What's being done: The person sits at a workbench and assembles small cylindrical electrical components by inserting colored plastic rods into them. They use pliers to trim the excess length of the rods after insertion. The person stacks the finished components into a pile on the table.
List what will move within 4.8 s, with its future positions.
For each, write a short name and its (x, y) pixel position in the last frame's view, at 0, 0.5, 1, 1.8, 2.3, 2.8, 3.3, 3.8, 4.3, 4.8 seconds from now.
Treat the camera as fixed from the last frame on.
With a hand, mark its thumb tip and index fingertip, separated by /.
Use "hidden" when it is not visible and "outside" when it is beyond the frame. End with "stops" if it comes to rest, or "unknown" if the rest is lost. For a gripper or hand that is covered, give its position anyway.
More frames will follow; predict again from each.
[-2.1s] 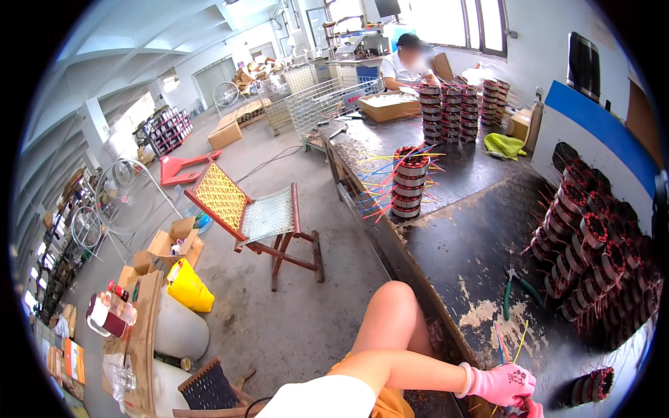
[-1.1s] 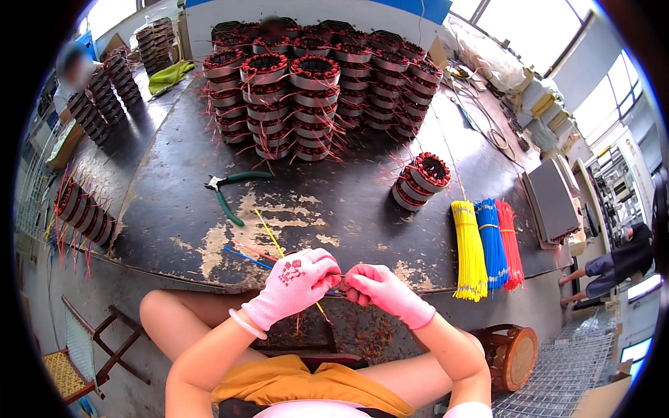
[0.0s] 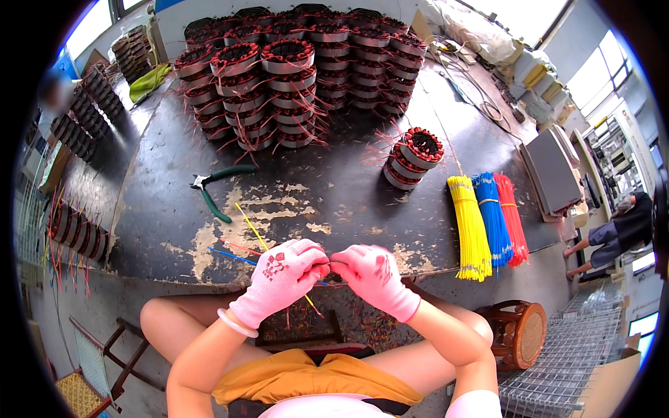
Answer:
wound stator with colored leads: (303, 274) (302, 272) (303, 272) (283, 272) (295, 270) (318, 262) (316, 252) (289, 257) (277, 251) (279, 252)
green-handled cutting pliers: (211, 187) (211, 187) (211, 187) (211, 187) (211, 187) (211, 187) (248, 159) (371, 234) (353, 273) (347, 274)
left hand: (318, 269)/(321, 265) (321, 270)/(322, 264) (320, 268)/(321, 266) (277, 308)/(298, 244) (305, 295)/(311, 240) (325, 286)/(319, 238) (326, 274)/(323, 236) (304, 280)/(299, 228) (282, 281)/(294, 228) (282, 284)/(295, 230)
right hand: (334, 267)/(334, 259) (340, 270)/(342, 265) (341, 270)/(343, 260) (327, 255)/(334, 253) (332, 233)/(334, 230) (246, 203)/(256, 152) (285, 155)/(284, 167) (381, 234)/(361, 241) (351, 283)/(345, 295) (345, 287)/(341, 296)

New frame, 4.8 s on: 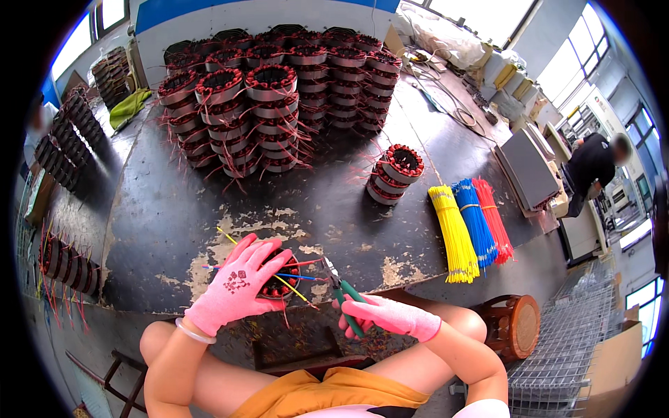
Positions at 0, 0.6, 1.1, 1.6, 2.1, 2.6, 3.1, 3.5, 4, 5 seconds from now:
wound stator with colored leads: (275, 276) (269, 265) (268, 264) (266, 262) (264, 260) (264, 260) (265, 261) (262, 260) stops
green-handled cutting pliers: (343, 291) (349, 282) (337, 274) (336, 271) (343, 268) (335, 278) (331, 269) (338, 267) (332, 284) (328, 271)
left hand: (281, 307)/(289, 253) (282, 296)/(272, 239) (273, 295)/(271, 238) unknown
right hand: (342, 303)/(338, 312) (352, 290)/(340, 300) (339, 280)/(334, 293) (336, 278)/(336, 292) (345, 272)/(336, 290) (339, 280)/(335, 300) (332, 268)/(328, 289) (342, 268)/(329, 287) (340, 282)/(326, 302) (331, 271)/(324, 291)

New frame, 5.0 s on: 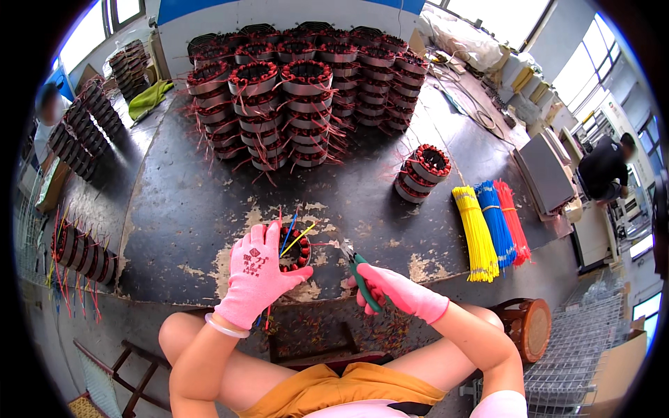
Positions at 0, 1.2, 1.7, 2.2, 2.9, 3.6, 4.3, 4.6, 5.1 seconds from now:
wound stator with colored leads: (287, 251) (226, 269) (224, 272) (50, 248) (57, 226) (52, 237) stops
green-handled cutting pliers: (358, 265) (230, 205) stops
wound stator with copper leads: (431, 163) (431, 163) (431, 163) (431, 163) (431, 163) (418, 160) (360, 259) (350, 257) (347, 266)
left hand: (302, 273)/(275, 223) (232, 299)/(227, 240) (238, 300)/(231, 242) (72, 265)/(44, 204) (67, 231)/(48, 206) (314, 278)/(312, 249) (339, 279)/(343, 252) (358, 275)/(363, 250) (349, 288)/(359, 265)
right hand: (360, 266)/(350, 286) (334, 219)/(331, 190) (364, 235)/(357, 207) (367, 276)/(361, 249) (371, 270)/(362, 245) (414, 183)/(419, 165) (346, 281)/(356, 256) (477, 271)/(473, 286) (480, 271)/(470, 283)

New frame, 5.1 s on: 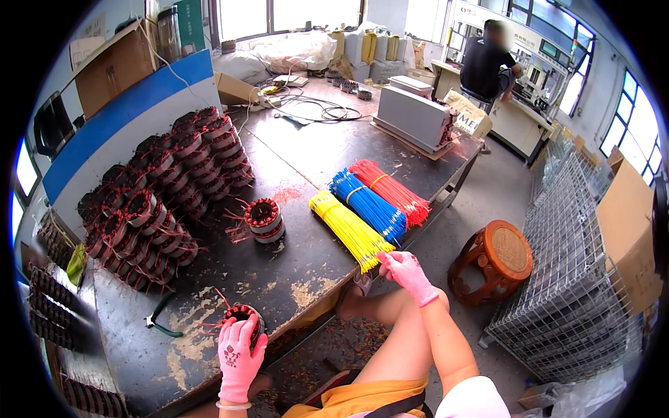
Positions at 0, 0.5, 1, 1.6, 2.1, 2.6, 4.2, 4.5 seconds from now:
wound stator with copper leads: (241, 324) (236, 337) (234, 337) (234, 334) (234, 337) hidden (242, 340) (241, 341)
single yellow lead wire: hidden (380, 274) (225, 352) (234, 335) (237, 335) (241, 334) (247, 325) (227, 338)
left hand: (263, 338)/(254, 318) (251, 361)/(247, 341) (248, 343)/(249, 330) (259, 327)/(255, 312) (266, 319)/(261, 308) (266, 321)/(263, 314) (250, 323)/(245, 319) (237, 327)/(234, 315)
right hand: (378, 254)/(381, 269) (387, 288)/(380, 298) (339, 276)/(343, 256) (331, 228)/(342, 202) (338, 224)/(349, 198) (337, 224)/(351, 195) (247, 370)/(244, 355) (260, 317)/(256, 293)

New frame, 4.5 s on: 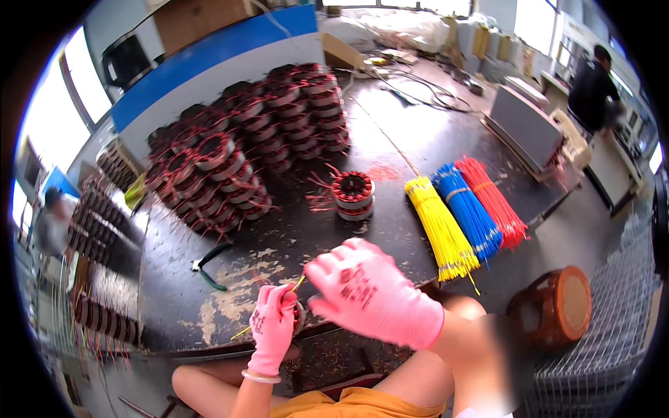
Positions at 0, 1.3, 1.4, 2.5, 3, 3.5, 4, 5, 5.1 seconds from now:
wound stator with copper leads: (287, 317) (280, 329) (279, 328) (278, 327) (278, 328) (279, 326) (284, 327) stops
single yellow lead wire: (274, 308) (258, 315) (257, 315) (267, 315) stops
left hand: (288, 300)/(290, 287) (272, 302)/(271, 289) (272, 302)/(270, 288) (288, 307)/(289, 294) (293, 310)/(293, 302) (297, 312)/(295, 306) (299, 314)/(298, 310) stops
right hand: (319, 304)/(323, 276) (309, 329)/(311, 323) (308, 330)/(310, 323) (305, 303)/(303, 304) (314, 301)/(308, 294) (306, 301)/(305, 298) (315, 313)/(303, 291) (312, 311)/(310, 294) (312, 312)/(308, 294)

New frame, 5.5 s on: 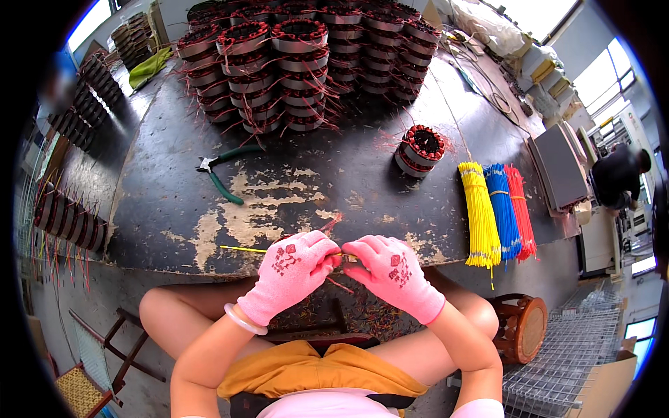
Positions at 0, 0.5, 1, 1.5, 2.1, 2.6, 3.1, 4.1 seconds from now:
wound stator with copper leads: (308, 268) (313, 267) (309, 267) (306, 267) (305, 268) (306, 267) (306, 269) (293, 265)
left hand: (330, 261)/(333, 253) (331, 262)/(335, 254) (330, 261)/(334, 253) (326, 261)/(330, 255) (327, 261)/(331, 255) (327, 262)/(329, 257) (330, 262)/(331, 257) (310, 242)/(310, 224)
right hand: (350, 259)/(352, 251) (344, 259)/(350, 245) (352, 264)/(351, 252) (375, 278)/(386, 277) (347, 266)/(345, 270) (343, 252)/(337, 268) (352, 265)/(355, 257) (493, 247)/(489, 260)

